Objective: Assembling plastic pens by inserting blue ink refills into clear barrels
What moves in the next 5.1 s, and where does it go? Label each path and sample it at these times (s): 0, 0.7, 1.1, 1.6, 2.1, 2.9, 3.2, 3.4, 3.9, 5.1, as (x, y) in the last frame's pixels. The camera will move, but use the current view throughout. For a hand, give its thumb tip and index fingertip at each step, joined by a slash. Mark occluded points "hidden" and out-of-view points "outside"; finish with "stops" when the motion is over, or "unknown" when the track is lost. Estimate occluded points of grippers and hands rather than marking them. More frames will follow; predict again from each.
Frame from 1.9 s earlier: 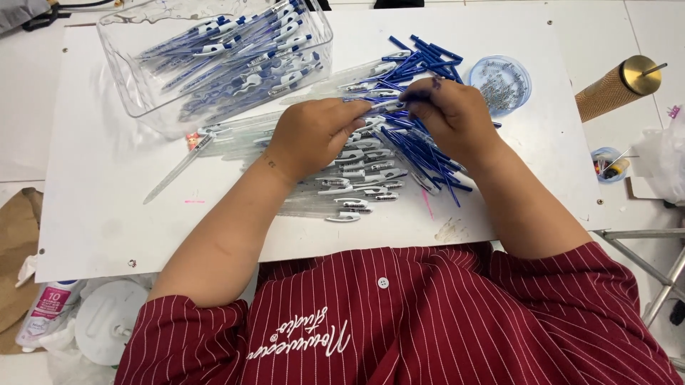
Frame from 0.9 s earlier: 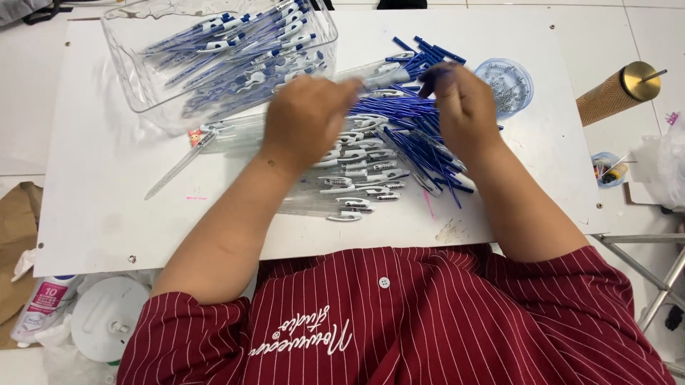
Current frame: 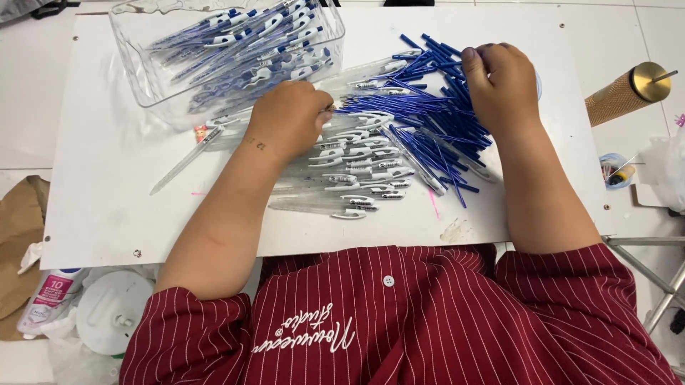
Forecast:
clear pen barrel with white clip: hidden hidden hidden hidden hidden hidden (352, 102) (355, 103) (381, 126) (381, 124)
left hand: (325, 113)/(321, 118) (321, 112)/(319, 112) (327, 114)/(325, 114) (329, 108)/(333, 105) (334, 107)/(343, 105) (336, 103)/(348, 94) (353, 112)/(358, 96) (358, 110)/(360, 95) (382, 131)/(384, 118) (379, 125)/(384, 115)
right hand: (470, 51)/(473, 78) (492, 79)/(492, 76) (490, 91)/(487, 85) (488, 89)/(493, 85) (489, 88)/(488, 87) (509, 52)/(500, 43) (469, 63)/(470, 54) (459, 65)/(457, 59) (393, 126)/(387, 122) (397, 123)/(392, 115)

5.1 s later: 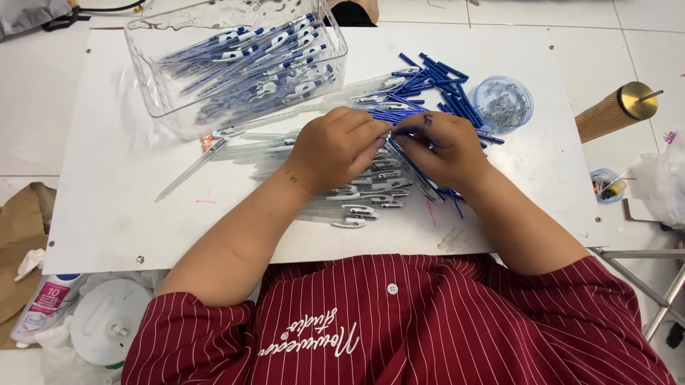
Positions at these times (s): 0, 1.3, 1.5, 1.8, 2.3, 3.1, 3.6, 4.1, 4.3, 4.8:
clear pen barrel with white clip: (384, 136) (361, 103) (356, 100) (359, 103) (376, 128) (355, 98) (359, 103) (358, 104) (360, 105) (365, 108)
thin blue ink refill: hidden (394, 105) (402, 92) (400, 99) (387, 127) hidden hidden hidden hidden hidden
left hand: (382, 137)/(387, 128) (360, 108)/(362, 102) (356, 106)/(356, 102) (359, 110)/(361, 101) (378, 135)/(381, 123) (352, 105)/(361, 85) (355, 113)/(364, 95) (354, 114)/(360, 103) (356, 117)/(364, 102) (361, 120)/(367, 108)
right hand: (399, 136)/(394, 128) (424, 109)/(422, 100) (445, 91)/(437, 84) (441, 97)/(433, 90) (398, 134)/(393, 118) (448, 107)/(450, 103) (450, 117)/(449, 107) (447, 109)/(451, 103) (435, 115)/(435, 102) (440, 101)/(437, 92)

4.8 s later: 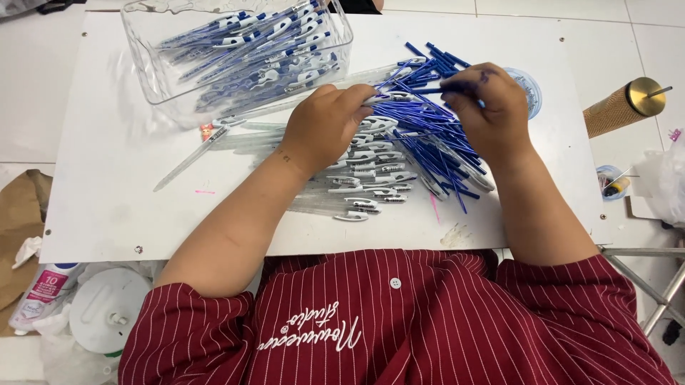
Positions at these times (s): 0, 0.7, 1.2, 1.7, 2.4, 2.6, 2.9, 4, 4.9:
clear pen barrel with white clip: (370, 99) (376, 118) (383, 117) (390, 132) (388, 109) (389, 112) (366, 79) hidden hidden
clear pen barrel with white clip: hidden hidden hidden hidden hidden hidden hidden (350, 97) (379, 74)
short blue pen plunger: (430, 91) (417, 111) (412, 114) hidden hidden hidden hidden hidden hidden
left hand: (366, 112)/(372, 99) (383, 123)/(389, 87) (383, 125)/(384, 110) (388, 136)/(385, 130) (384, 120)/(381, 111) (386, 124)/(380, 118) (361, 85)/(358, 89) (318, 109)/(329, 108) (334, 76)/(337, 74)
right hand: (447, 93)/(445, 83) (423, 108)/(421, 100) (420, 114)/(419, 108) (419, 118)/(420, 148) (439, 96)/(438, 105) (439, 95)/(437, 114) (453, 79)/(441, 71) (487, 87)/(494, 79) (493, 92)/(485, 88)

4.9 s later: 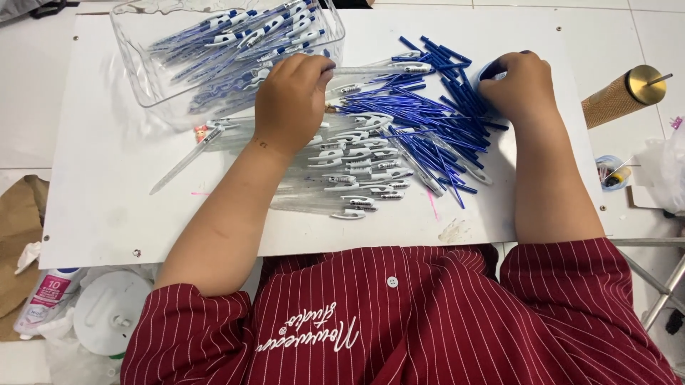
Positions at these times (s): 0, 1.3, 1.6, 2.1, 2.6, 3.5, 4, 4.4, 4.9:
clear pen barrel with white clip: (372, 70) (386, 76) (384, 71) (392, 79) (382, 101) (358, 52) (361, 63) (361, 64) (362, 70)
thin blue ink refill: hidden hidden hidden hidden hidden hidden hidden (400, 92) (480, 36)
left hand: (327, 73)/(330, 71) (335, 76)/(339, 71) (331, 74)/(335, 67) (342, 81)/(348, 79) (361, 107)/(373, 95) (334, 79)/(336, 68) (341, 84)/(339, 74) (342, 85)/(340, 75) (343, 89)/(341, 78)
right hand: (490, 84)/(482, 80) (453, 76)/(450, 68) (455, 75)/(453, 67) (453, 82)/(456, 60) (435, 93)/(439, 86) (429, 86)/(422, 63) (431, 92)/(427, 78) (430, 94)/(427, 85) (524, 33)/(518, 31)

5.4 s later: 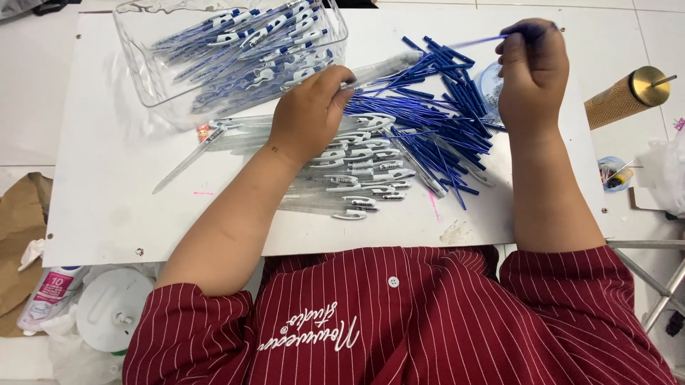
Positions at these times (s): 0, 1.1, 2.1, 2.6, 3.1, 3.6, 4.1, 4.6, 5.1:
clear pen barrel with white clip: (368, 75) (370, 74) (372, 86) (377, 91) (378, 90) (383, 100) (385, 103) hidden hidden
thin blue ink refill: (478, 41) (372, 74) (370, 87) (374, 92) (375, 92) (381, 100) (383, 103) hidden hidden
left hand: (349, 91)/(349, 86) (349, 91)/(348, 86) (351, 99)/(354, 91) (356, 103)/(359, 95) (357, 104)/(360, 95) (353, 109)/(362, 109) (357, 112)/(364, 112) (264, 28)/(243, 11) (314, 104)/(311, 108)
right hand: (514, 37)/(508, 33) (445, 82)/(435, 77) (443, 84)/(447, 71) (434, 91)/(440, 75) (439, 87)/(437, 77) (438, 93)/(432, 102) (441, 87)/(434, 112) (512, 35)/(496, 31) (501, 65)/(507, 59)

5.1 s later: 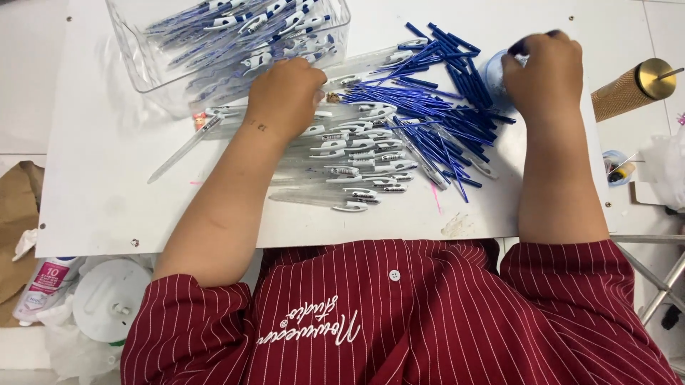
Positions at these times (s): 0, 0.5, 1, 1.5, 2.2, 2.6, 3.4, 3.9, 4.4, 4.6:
clear pen barrel with white clip: (334, 82) (339, 75) (347, 74) (349, 72) (371, 94) (370, 95) (352, 77) (354, 77) (369, 92) (362, 66)
thin blue ink refill: hidden hidden hidden hidden hidden hidden (407, 110) (412, 67) (390, 82) hidden
left hand: (315, 93)/(312, 97) (319, 85)/(322, 87) (329, 85)/(332, 81) (335, 84)/(339, 76) (355, 101)/(363, 93) (354, 99)/(365, 93) (349, 82)/(354, 76) (346, 84)/(354, 74) (353, 97)/(359, 94) (349, 83)/(354, 75)
right hand: (508, 55)/(514, 48) (493, 86)/(502, 82) (507, 71)/(517, 69) (513, 48)/(515, 38) (418, 97)/(418, 89) (415, 101)/(419, 88) (411, 116)/(412, 104) (458, 65)/(454, 57) (419, 94)/(419, 71) (480, 54)/(472, 21)

